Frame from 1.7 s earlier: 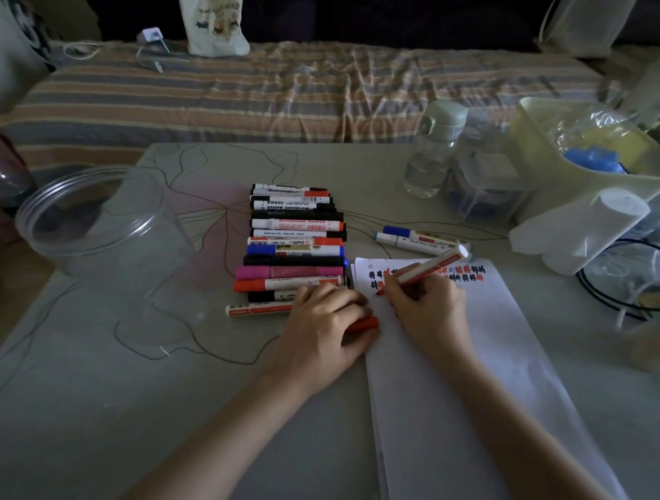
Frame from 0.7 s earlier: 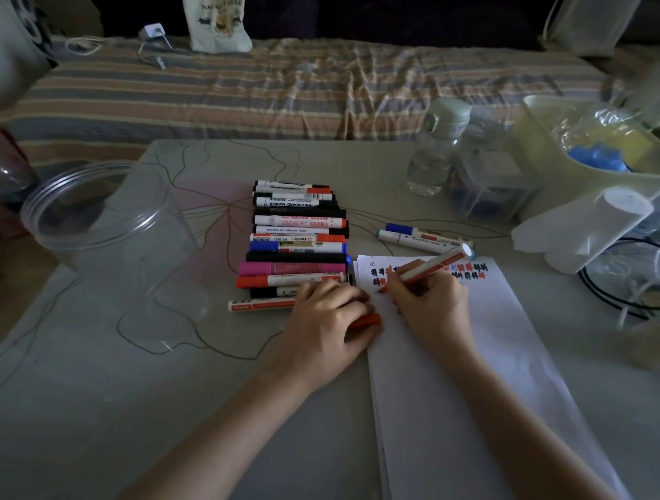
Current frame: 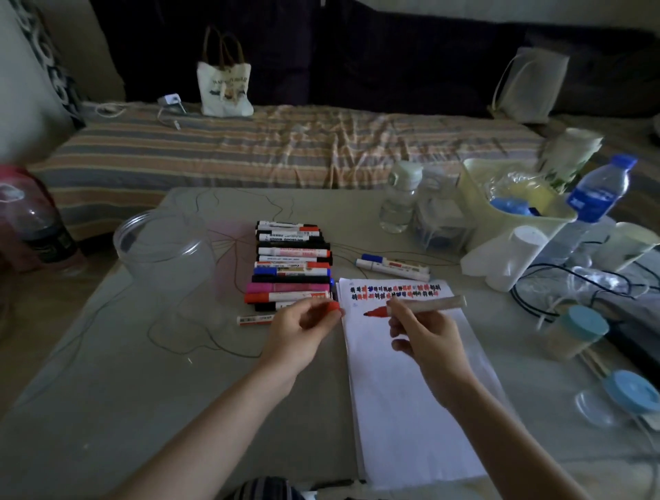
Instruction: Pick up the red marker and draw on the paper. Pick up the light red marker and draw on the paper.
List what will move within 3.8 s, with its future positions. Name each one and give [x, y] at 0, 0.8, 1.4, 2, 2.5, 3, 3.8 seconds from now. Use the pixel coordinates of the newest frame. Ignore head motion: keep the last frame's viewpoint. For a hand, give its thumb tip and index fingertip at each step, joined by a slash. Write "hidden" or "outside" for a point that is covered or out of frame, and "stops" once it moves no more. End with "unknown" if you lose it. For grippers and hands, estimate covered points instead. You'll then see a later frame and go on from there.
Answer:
white marker with red cap and red stripe: [416, 306] [398, 324] [380, 321] [395, 278] [384, 268] stops
white marker with light red cap: [260, 320] [260, 320] [260, 320] [287, 315] [302, 315] [331, 304] [358, 322]
left hand: [340, 313]/[340, 304] [349, 320]/[349, 315] [340, 322]/[342, 309] [278, 335]/[280, 310] [289, 321]/[294, 309] [331, 311]/[317, 294] [338, 296]/[352, 295]
right hand: [390, 303]/[385, 308] [382, 318]/[382, 316] [393, 315]/[379, 325] [409, 278]/[411, 274] [392, 274]/[392, 269] [342, 320]/[345, 321] [352, 316]/[352, 340]

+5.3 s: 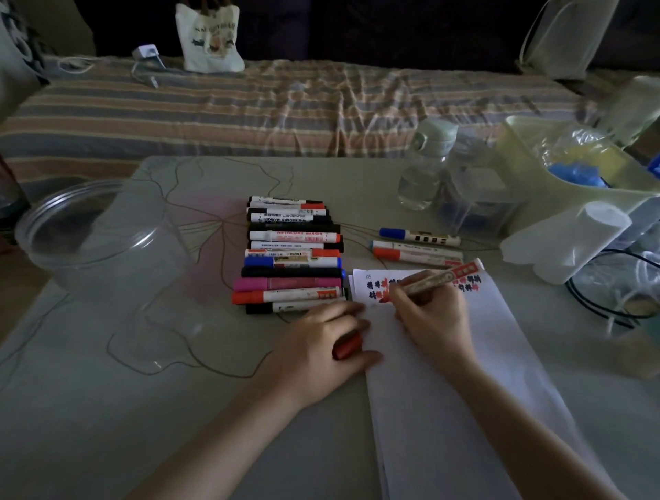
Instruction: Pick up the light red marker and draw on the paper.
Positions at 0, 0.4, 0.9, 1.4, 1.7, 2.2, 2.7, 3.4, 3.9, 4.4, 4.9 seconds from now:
white marker with light red cap: [433, 280] [422, 277] [419, 277] [423, 277] [431, 274] [482, 269] [448, 328] [418, 327] [266, 269] [70, 184] [191, 266]
clear plastic jar: [111, 266] [111, 266] [111, 266] [111, 266] [111, 266] [111, 266] [111, 266] [111, 266] [111, 266] [111, 266] [112, 283]
left hand: [381, 354]/[370, 321] [379, 355]/[370, 323] [381, 354]/[371, 323] [380, 354]/[370, 321] [379, 355]/[366, 318] [337, 296]/[331, 295] [312, 309]/[319, 301] [350, 313]/[345, 299] [224, 277]/[160, 217] outside [159, 313]/[36, 222]
right hand: [390, 285]/[395, 305] [383, 285]/[386, 301] [381, 292]/[386, 299] [386, 285]/[388, 298] [390, 284]/[393, 296] [434, 250]/[419, 258] [416, 312]/[408, 344] [398, 328]/[377, 338] [278, 357]/[291, 343] [229, 327]/[222, 308] [327, 337]/[316, 327]

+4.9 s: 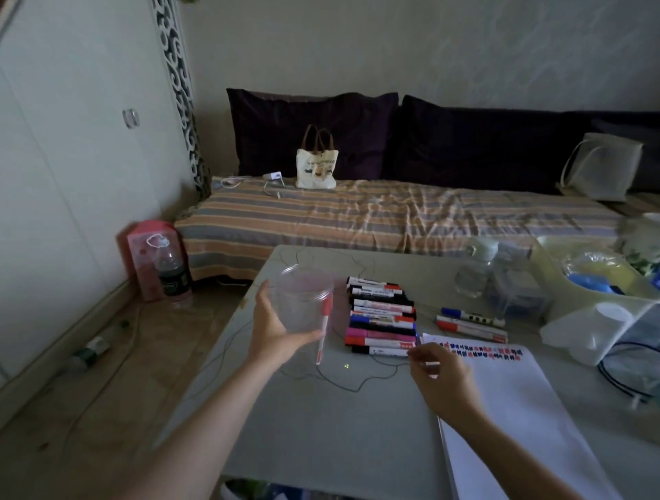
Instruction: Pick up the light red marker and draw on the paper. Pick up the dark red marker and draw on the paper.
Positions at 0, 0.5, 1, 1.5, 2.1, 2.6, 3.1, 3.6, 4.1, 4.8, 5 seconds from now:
white marker with dark red cap: [381, 342] [377, 341] [385, 332] [433, 382] [451, 371] [475, 383] [475, 397] [488, 382] [498, 346] [485, 344] [483, 344]
clear plastic jar: [304, 314] [322, 299] stops
left hand: [326, 333]/[274, 281] [340, 323]/[296, 286] [332, 333]/[276, 297] [391, 375]/[382, 366] [427, 347]/[434, 345] [454, 380]/[454, 378] [466, 394]/[464, 391] [439, 385]/[440, 374] [442, 381]/[440, 366] [442, 380]/[436, 371] [441, 380]/[436, 370]
right hand: [412, 364]/[406, 356] [389, 343]/[391, 327] [402, 337]/[407, 333] [448, 394]/[439, 389] [458, 373]/[454, 392] [473, 390]/[466, 383] [473, 402]/[465, 398] [487, 383]/[473, 363] [472, 345]/[467, 354] [455, 348]/[458, 351] [454, 348]/[458, 353]

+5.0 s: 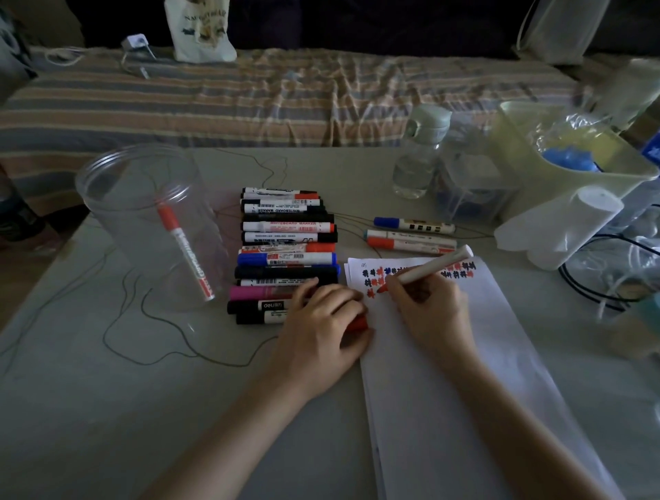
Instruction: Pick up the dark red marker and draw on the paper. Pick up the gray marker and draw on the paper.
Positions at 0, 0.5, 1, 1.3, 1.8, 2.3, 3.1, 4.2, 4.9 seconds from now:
white marker with dark red cap: [428, 268] [426, 270] [424, 272] [427, 268] [449, 282] [409, 311] [380, 314] [403, 249] [407, 249]
white marker with black cap: [268, 318] [268, 318] [268, 318] [268, 318] [268, 318] [268, 318] [268, 318] [304, 318] [361, 365]
left hand: [371, 328]/[365, 312] [371, 327]/[364, 313] [370, 332]/[360, 316] [368, 330]/[360, 314] [354, 353]/[357, 329] [345, 342]/[352, 324] [338, 341]/[340, 322] [291, 322]/[289, 309] [311, 293]/[334, 299]
right hand: [390, 276]/[394, 283] [388, 282]/[392, 284] [389, 282]/[393, 283] [391, 283]/[395, 284] [421, 281]/[411, 293] [386, 321]/[383, 326] [376, 308]/[358, 329] [399, 248]/[396, 244] [362, 360]/[370, 380]

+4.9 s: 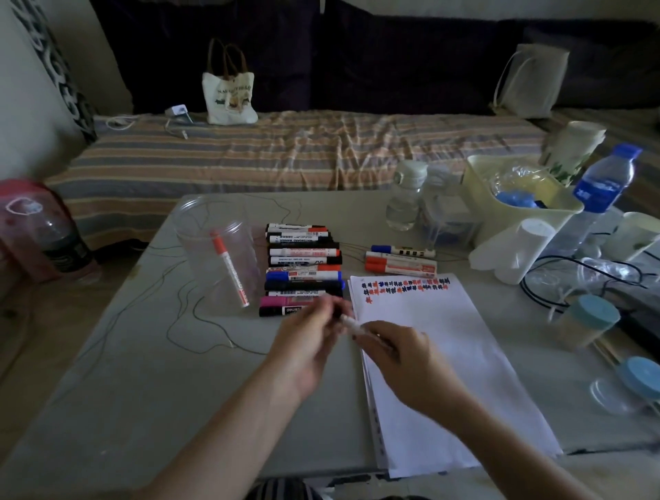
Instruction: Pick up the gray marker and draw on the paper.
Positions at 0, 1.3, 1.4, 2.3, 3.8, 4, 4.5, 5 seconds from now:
white marker with black cap: [356, 329] [403, 274] [403, 274] [404, 278] [427, 326] [424, 325] [402, 327] [371, 329]
left hand: [323, 293]/[339, 297] [358, 322]/[362, 314] [358, 322]/[362, 314] [356, 322]/[362, 313] [342, 312]/[345, 303] [342, 316]/[341, 313] [356, 323]/[347, 321] [348, 322]/[347, 302]
right hand: [358, 335]/[365, 352] [380, 286]/[385, 288] [381, 287]/[384, 287] [383, 287]/[387, 294] [406, 314]/[400, 319] [402, 311]/[395, 319] [384, 319]/[380, 324] [384, 333]/[379, 336]

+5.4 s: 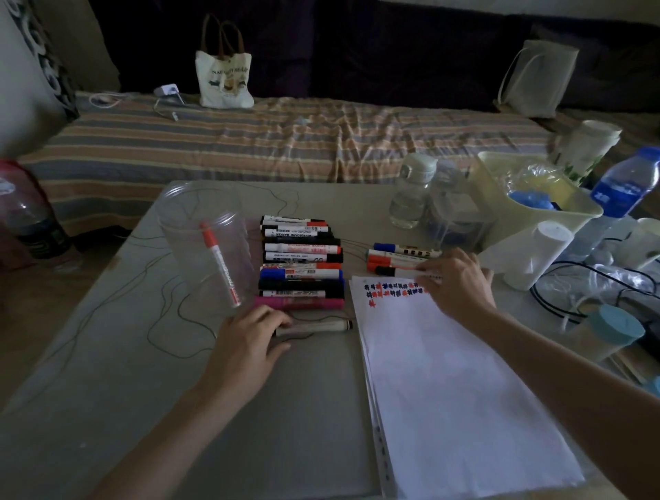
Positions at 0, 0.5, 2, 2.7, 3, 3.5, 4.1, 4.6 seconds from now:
gray marker with black cap and black end: [306, 327] [338, 320] [464, 282] [425, 285] [424, 286] [427, 285] [428, 282] [429, 301]
left hand: [291, 347]/[293, 326] [320, 323]/[317, 306] [359, 327]/[363, 306] [361, 323]/[366, 310] [360, 324]/[364, 310] [360, 324]/[364, 310] [361, 328]/[364, 315] [337, 310]/[338, 301]
right hand: [419, 275]/[420, 263] [374, 278]/[369, 275] [418, 275]/[411, 278] [388, 293]/[391, 293] [388, 294]/[390, 296] [390, 293]/[393, 293] [388, 295]/[392, 298] [388, 299]/[384, 304]

